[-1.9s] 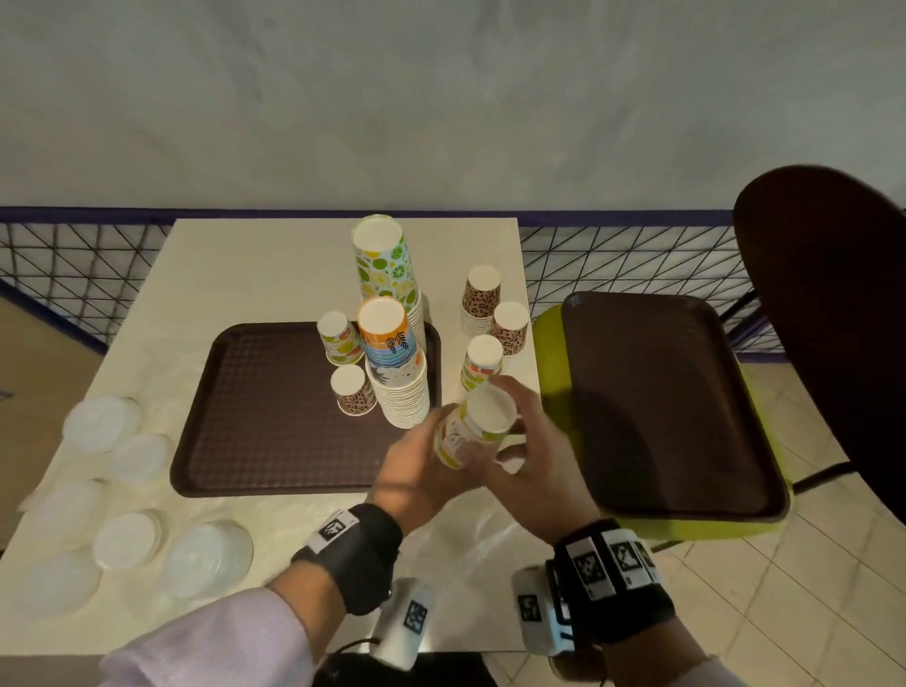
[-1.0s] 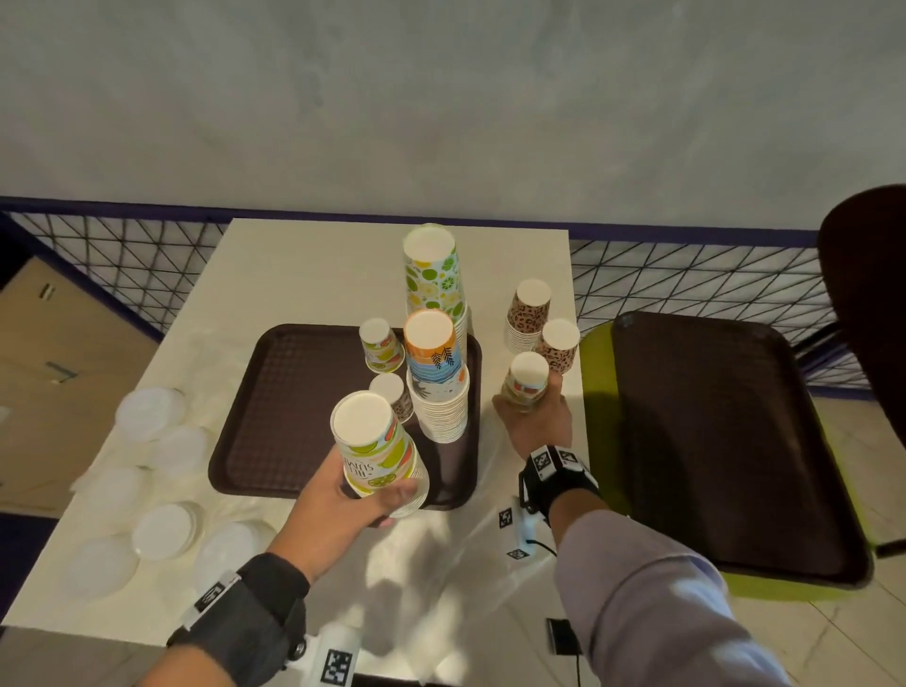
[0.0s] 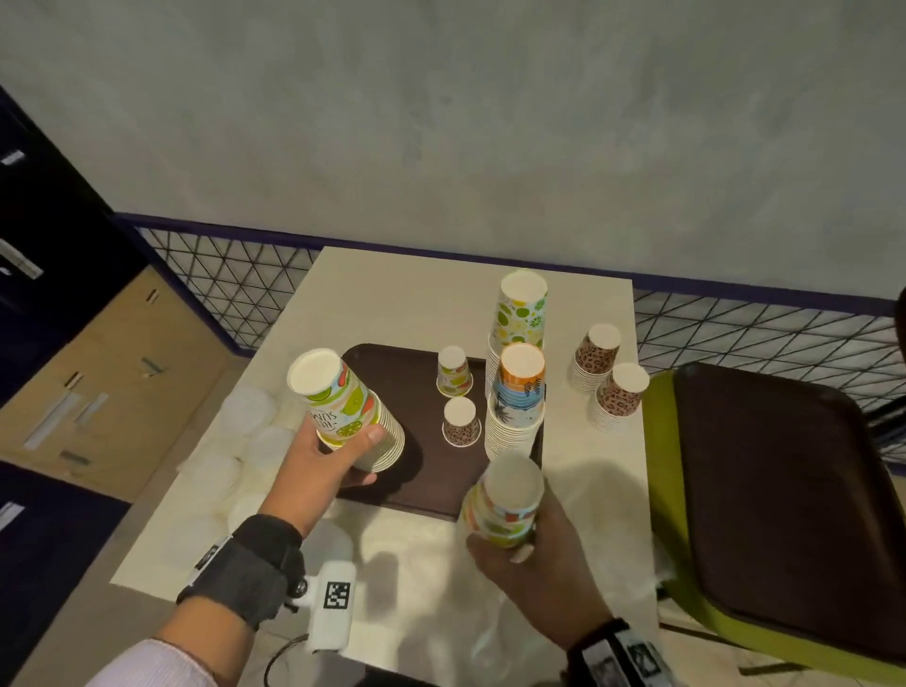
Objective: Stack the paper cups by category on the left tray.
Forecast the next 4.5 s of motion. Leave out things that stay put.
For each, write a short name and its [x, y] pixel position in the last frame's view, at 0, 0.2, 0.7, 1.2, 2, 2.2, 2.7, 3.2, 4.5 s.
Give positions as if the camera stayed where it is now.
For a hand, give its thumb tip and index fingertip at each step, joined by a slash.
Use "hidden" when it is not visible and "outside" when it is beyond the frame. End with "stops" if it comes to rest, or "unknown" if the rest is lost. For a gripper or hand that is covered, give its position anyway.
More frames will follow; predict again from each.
tall stack of fruit-print cups with lettering: [344, 408] [297, 388] [285, 364] [296, 358] [377, 305] [403, 290] [435, 328] stops
short stack of fruit-print cups: [503, 503] [424, 419] [444, 327] [436, 347] [440, 368] [440, 368] [440, 368] hidden hidden
stack of leopard-print cups: [617, 395] [617, 395] [617, 395] [617, 395] [617, 395] [617, 395] [621, 390] [626, 399] [520, 459]
left hand: [380, 433]/[360, 404] [328, 409]/[320, 385] [309, 384]/[311, 366] [325, 380]/[317, 359] [408, 340]/[392, 302] [430, 321]/[409, 282] [463, 350]/[439, 328] [459, 470]/[440, 462] [567, 496]/[535, 424]
right hand: [471, 545]/[496, 486] [392, 437]/[426, 396] [419, 340]/[452, 319] [411, 357]/[457, 323] [437, 376]/[429, 363] [573, 399]/[564, 386] [602, 390]/[638, 380] [603, 404]/[638, 389] [591, 371]/[628, 345]

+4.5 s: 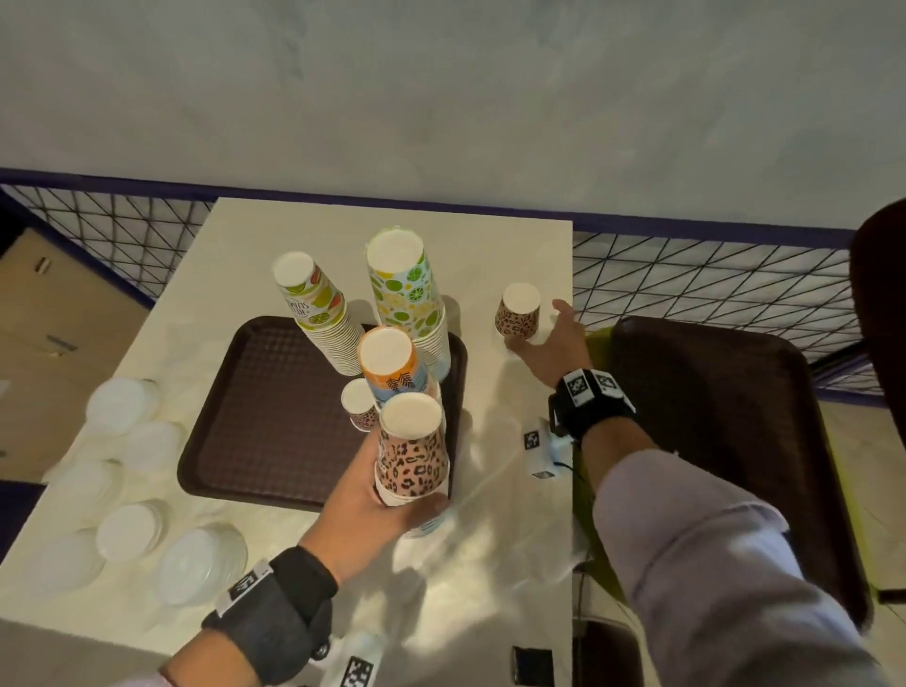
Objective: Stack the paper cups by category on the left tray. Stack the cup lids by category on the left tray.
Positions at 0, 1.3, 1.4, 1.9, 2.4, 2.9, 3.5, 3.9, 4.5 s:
stack of leopard-print cups: [412, 456] [244, 446] [220, 444] [154, 422] [162, 419] [172, 418] [254, 378] [309, 363] [322, 379]
stack of leopard-print cups: [517, 316] [496, 482] [432, 511] [298, 402] [340, 381] [283, 401] hidden hidden hidden
left hand: [449, 507]/[419, 421] [258, 464]/[262, 417] [232, 456]/[243, 417] [164, 425]/[175, 395] [172, 433]/[177, 390] [176, 432]/[183, 376] [165, 400]/[208, 371] [138, 495]/[140, 462] [54, 545]/[52, 506]
right hand: [508, 340]/[553, 305] [458, 505]/[484, 461] [403, 537]/[426, 490] [268, 422]/[323, 373] [313, 401]/[365, 369] [253, 456]/[276, 413] [216, 407]/[268, 359] [280, 375]/[331, 337] [252, 484]/[294, 425]

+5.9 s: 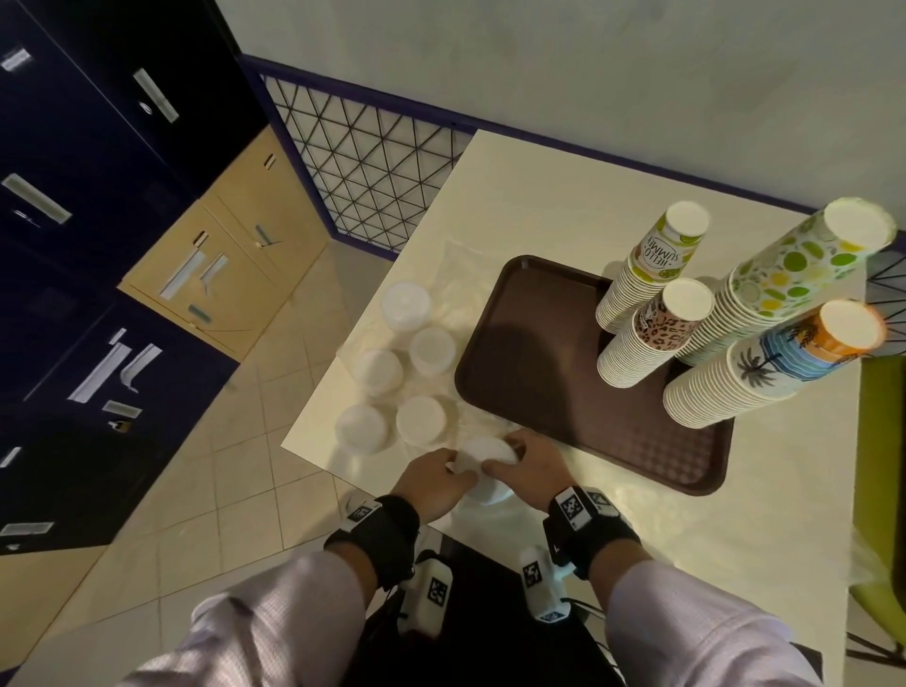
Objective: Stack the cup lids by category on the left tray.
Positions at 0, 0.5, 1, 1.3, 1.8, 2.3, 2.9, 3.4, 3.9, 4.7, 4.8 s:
stack of large white lids: [484, 469] [512, 436] [508, 405] [512, 398] [565, 403] [589, 429] [589, 430] [597, 443] [525, 371] [495, 368] [501, 367]
stack of glossy white lids: [405, 305] [405, 305] [405, 305] [405, 305] [405, 305] [410, 306] [409, 308] [388, 276] [405, 347] [411, 374] [418, 376]
left hand: [477, 469]/[468, 462] [497, 429]/[490, 445] [508, 391]/[493, 392] [514, 382]/[500, 384] [390, 291]/[361, 293] [429, 307]/[390, 305] [421, 314]/[392, 294] [400, 275]/[384, 261] [418, 345]/[411, 324] [425, 375]/[414, 343] [434, 376]/[418, 345]
right hand: [482, 464]/[502, 442] [511, 431]/[515, 407] [522, 374]/[511, 380] [519, 368]/[516, 377] [570, 370]/[567, 378] [597, 400]/[591, 405] [597, 404]/[594, 408] [606, 416]/[603, 425] [525, 344]/[537, 354] [510, 339]/[528, 341] [520, 336]/[533, 336]

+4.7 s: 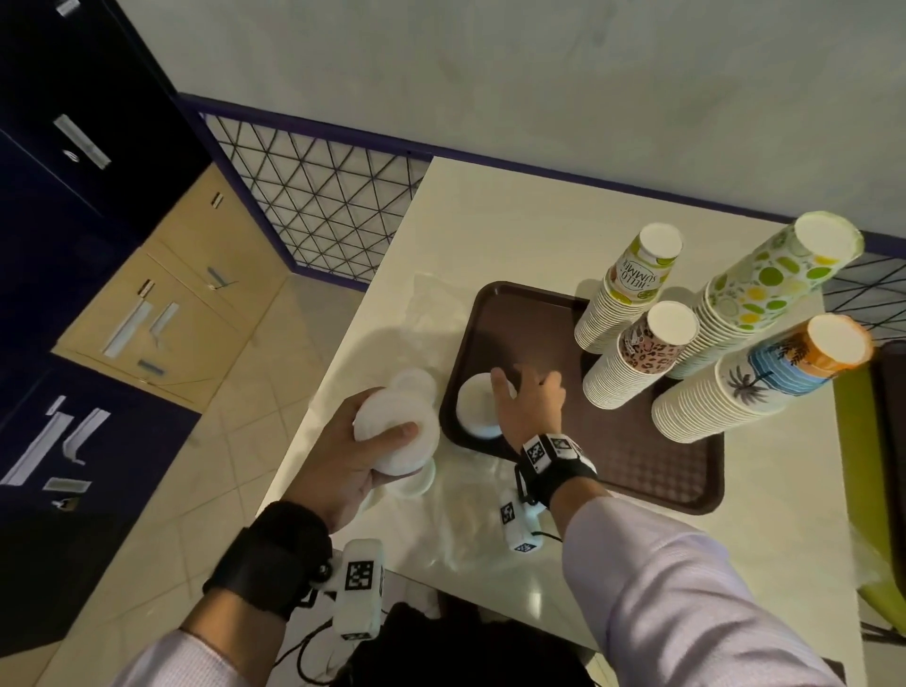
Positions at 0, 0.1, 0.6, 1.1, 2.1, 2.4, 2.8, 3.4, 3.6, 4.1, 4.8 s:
stack of glossy white lids: [395, 431] [403, 432] [503, 437] [557, 443] [558, 430] stops
left hand: [411, 432]/[394, 393] [421, 431]/[399, 394] [529, 444]/[495, 398] [533, 438]/[532, 420] [539, 441]/[543, 450] [545, 441]/[548, 457] [491, 451]/[500, 458] [370, 505]/[312, 459] [370, 505]/[318, 463] [373, 503]/[329, 465] [370, 499]/[328, 460]
right hand: [494, 374]/[511, 372] [505, 372]/[517, 368] [520, 413]/[512, 419] [567, 414]/[570, 435] [565, 413]/[570, 413] [567, 412]/[574, 419] [600, 437]/[601, 420] [395, 500]/[401, 433] [388, 485]/[403, 432] [387, 493]/[413, 440] [396, 465]/[406, 443]

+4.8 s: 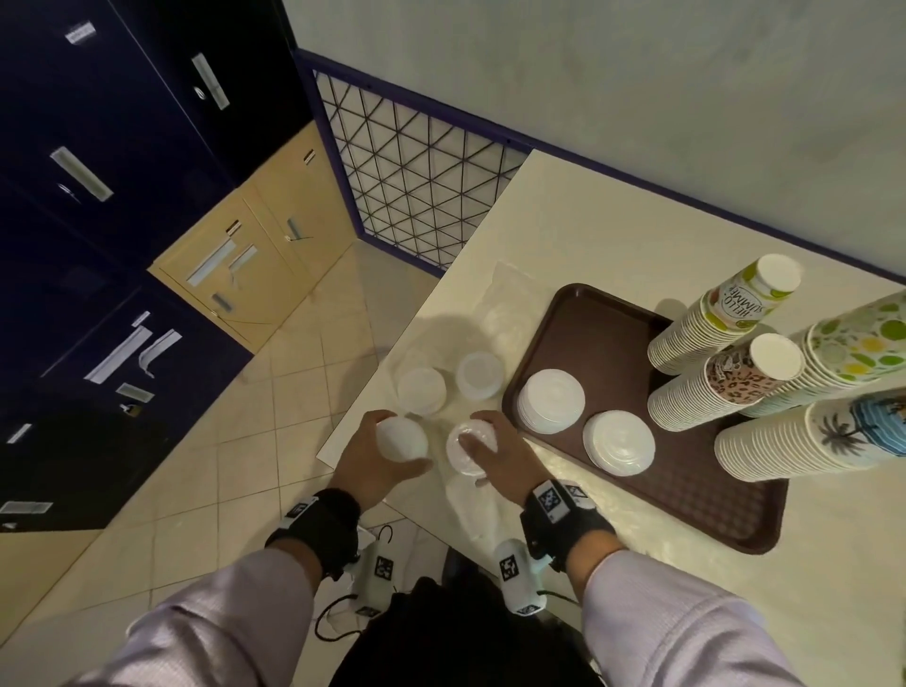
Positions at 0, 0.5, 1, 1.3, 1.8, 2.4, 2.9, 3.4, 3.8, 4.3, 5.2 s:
stack of small white lids: [471, 446] [494, 441] [550, 438] [598, 432] [695, 494] [682, 471] [684, 473] [701, 471] [701, 471] [709, 483] [683, 476]
stack of translucent lids: [401, 439] [429, 444] [461, 424] [510, 417] [545, 412] [591, 445] [640, 463] [749, 515] [766, 543] [733, 509] [742, 507]
left hand: [431, 463]/[396, 419] [432, 411]/[439, 421] [451, 419]/[458, 394] [501, 413]/[515, 380] [533, 404]/[553, 381] [587, 437]/[601, 406] [643, 458]/[657, 425] [763, 523]/[747, 456] [785, 534]/[754, 495] [702, 484]/[712, 449] [703, 458]/[703, 438]
right hand: [462, 437]/[470, 419] [503, 413]/[493, 422] [573, 415]/[557, 410] [633, 407]/[591, 412] [727, 472]/[700, 477] [701, 463]/[707, 460] [722, 473]/[725, 461] [778, 527]/[783, 495] [789, 545]/[785, 522] [765, 510]/[758, 488] [771, 519]/[771, 502]

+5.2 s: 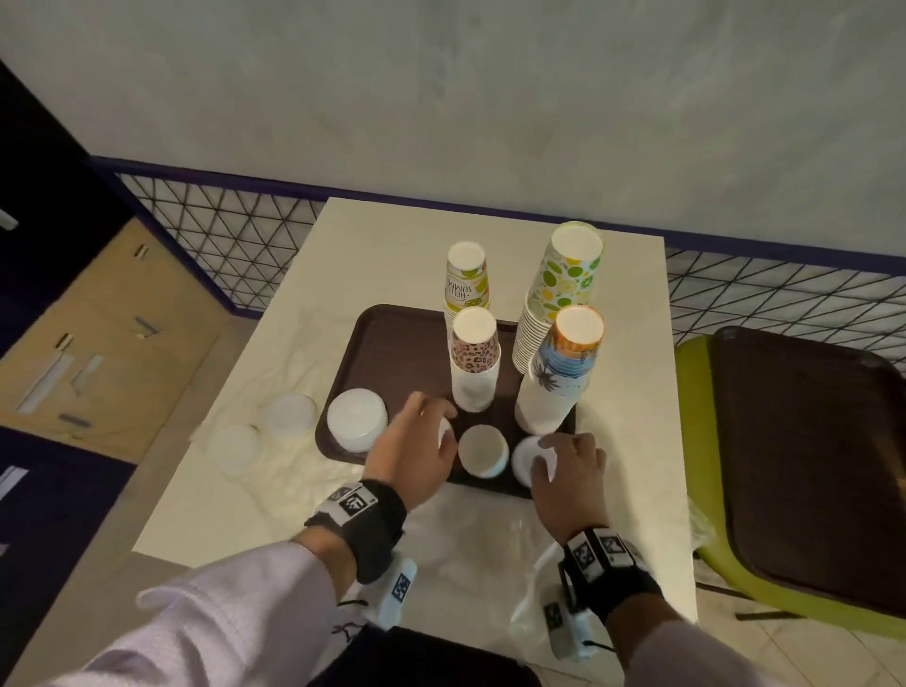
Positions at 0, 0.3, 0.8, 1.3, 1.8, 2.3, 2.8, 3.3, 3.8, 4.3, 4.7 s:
stack of off-white lids: [234, 446] [234, 446] [234, 446] [238, 446] [240, 452] [224, 447] [205, 436] [364, 455] [415, 464] [429, 449] [431, 447]
thin stack of translucent lids: [289, 415] [289, 415] [289, 415] [276, 422] [276, 429] [264, 432] [295, 419] [507, 464] [569, 468] [566, 460] [537, 455]
left hand: [451, 429]/[453, 411] [292, 425]/[290, 402] [221, 438]/[209, 419] [246, 447]/[234, 422] [249, 452]/[235, 430] [235, 460]/[216, 433] [226, 432]/[216, 403] [382, 453]/[379, 427] [430, 461]/[419, 424] [441, 449]/[432, 413] [442, 445]/[432, 411]
right hand: [539, 463]/[541, 448] [437, 459]/[433, 443] [271, 419]/[264, 395] [285, 411]/[278, 390] [284, 414]/[283, 395] [265, 423]/[267, 398] [286, 410]/[295, 384] [513, 458]/[506, 439] [575, 475]/[583, 467] [579, 462]/[585, 451] [549, 452]/[556, 437]

